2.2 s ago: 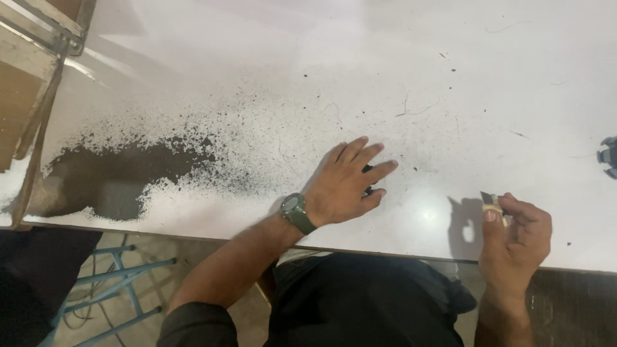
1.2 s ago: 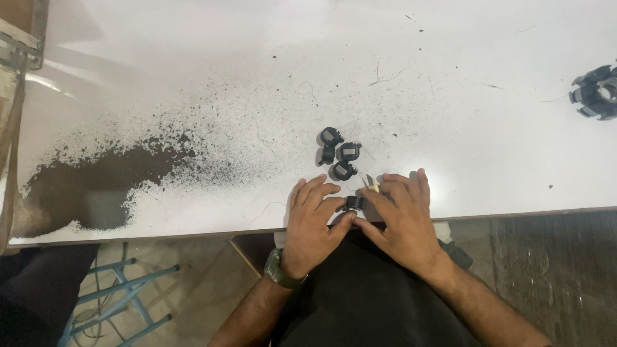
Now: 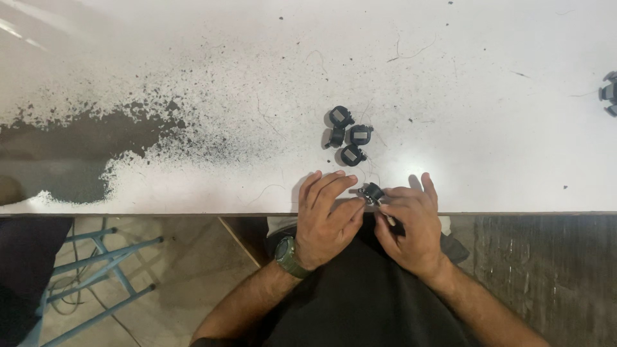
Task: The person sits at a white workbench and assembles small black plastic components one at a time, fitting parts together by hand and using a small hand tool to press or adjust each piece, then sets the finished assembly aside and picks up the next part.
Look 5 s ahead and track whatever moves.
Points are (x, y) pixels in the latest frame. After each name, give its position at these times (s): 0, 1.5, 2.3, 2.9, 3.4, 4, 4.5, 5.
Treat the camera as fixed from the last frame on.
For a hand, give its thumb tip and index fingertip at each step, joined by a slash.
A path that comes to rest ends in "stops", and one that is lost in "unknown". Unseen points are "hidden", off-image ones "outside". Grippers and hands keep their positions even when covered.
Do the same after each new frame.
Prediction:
small blade tool with taped handle: (388, 216) (376, 214) (381, 172) (384, 184) (386, 185) (385, 184) (387, 187) (392, 222)
small round black plastic component: (372, 193) (368, 194) (367, 188) (372, 199) (373, 198) (373, 197) (374, 200) (381, 202)
left hand: (361, 207)/(361, 200) (358, 206)/(357, 200) (354, 197)/(357, 180) (358, 204)/(360, 196) (358, 225)/(348, 191) (351, 206)/(354, 200) (356, 198)/(356, 192) (368, 213)/(364, 208)
right hand: (379, 214)/(386, 208) (376, 218)/(378, 218) (367, 204)/(374, 176) (369, 212)/(377, 190) (368, 211)/(381, 191) (369, 210)/(381, 192) (370, 213)/(381, 194) (384, 220)/(392, 214)

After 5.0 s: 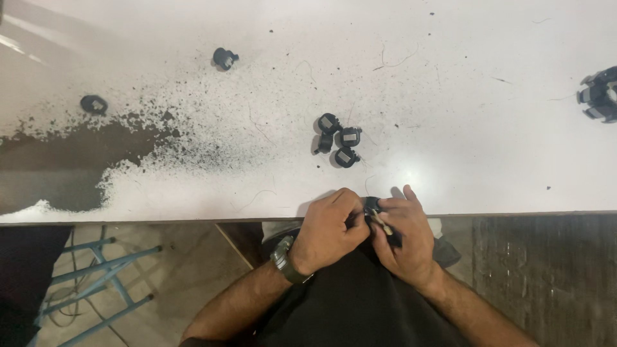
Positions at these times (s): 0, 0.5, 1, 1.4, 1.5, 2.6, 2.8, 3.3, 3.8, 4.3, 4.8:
small blade tool with taped handle: (383, 225) (388, 219) (424, 176) (371, 179) (376, 176) (375, 214) (374, 215) (375, 221) (370, 218) (373, 176) (368, 180)
small round black plastic component: (371, 205) (376, 203) (441, 154) stops
small round black plastic component: (346, 157) (346, 157) (347, 170) (355, 196) stops
left hand: (360, 216)/(355, 212) (367, 217)/(363, 211) (354, 177)/(351, 154) (342, 195)/(345, 171) (339, 199)/(349, 171) (349, 204)/(348, 198) (351, 208)/(351, 202) (348, 206)/(348, 199) (347, 210)/(348, 203) (343, 199)/(341, 192) (345, 208)/(349, 199)
right hand: (376, 223)/(383, 217) (383, 219)/(384, 215) (427, 195)/(415, 183) (364, 209)/(366, 188) (368, 206)/(373, 187) (368, 212)/(370, 204) (367, 213)/(370, 206) (368, 216)/(371, 211) (365, 214)/(364, 210) (359, 207)/(366, 184) (359, 210)/(363, 189)

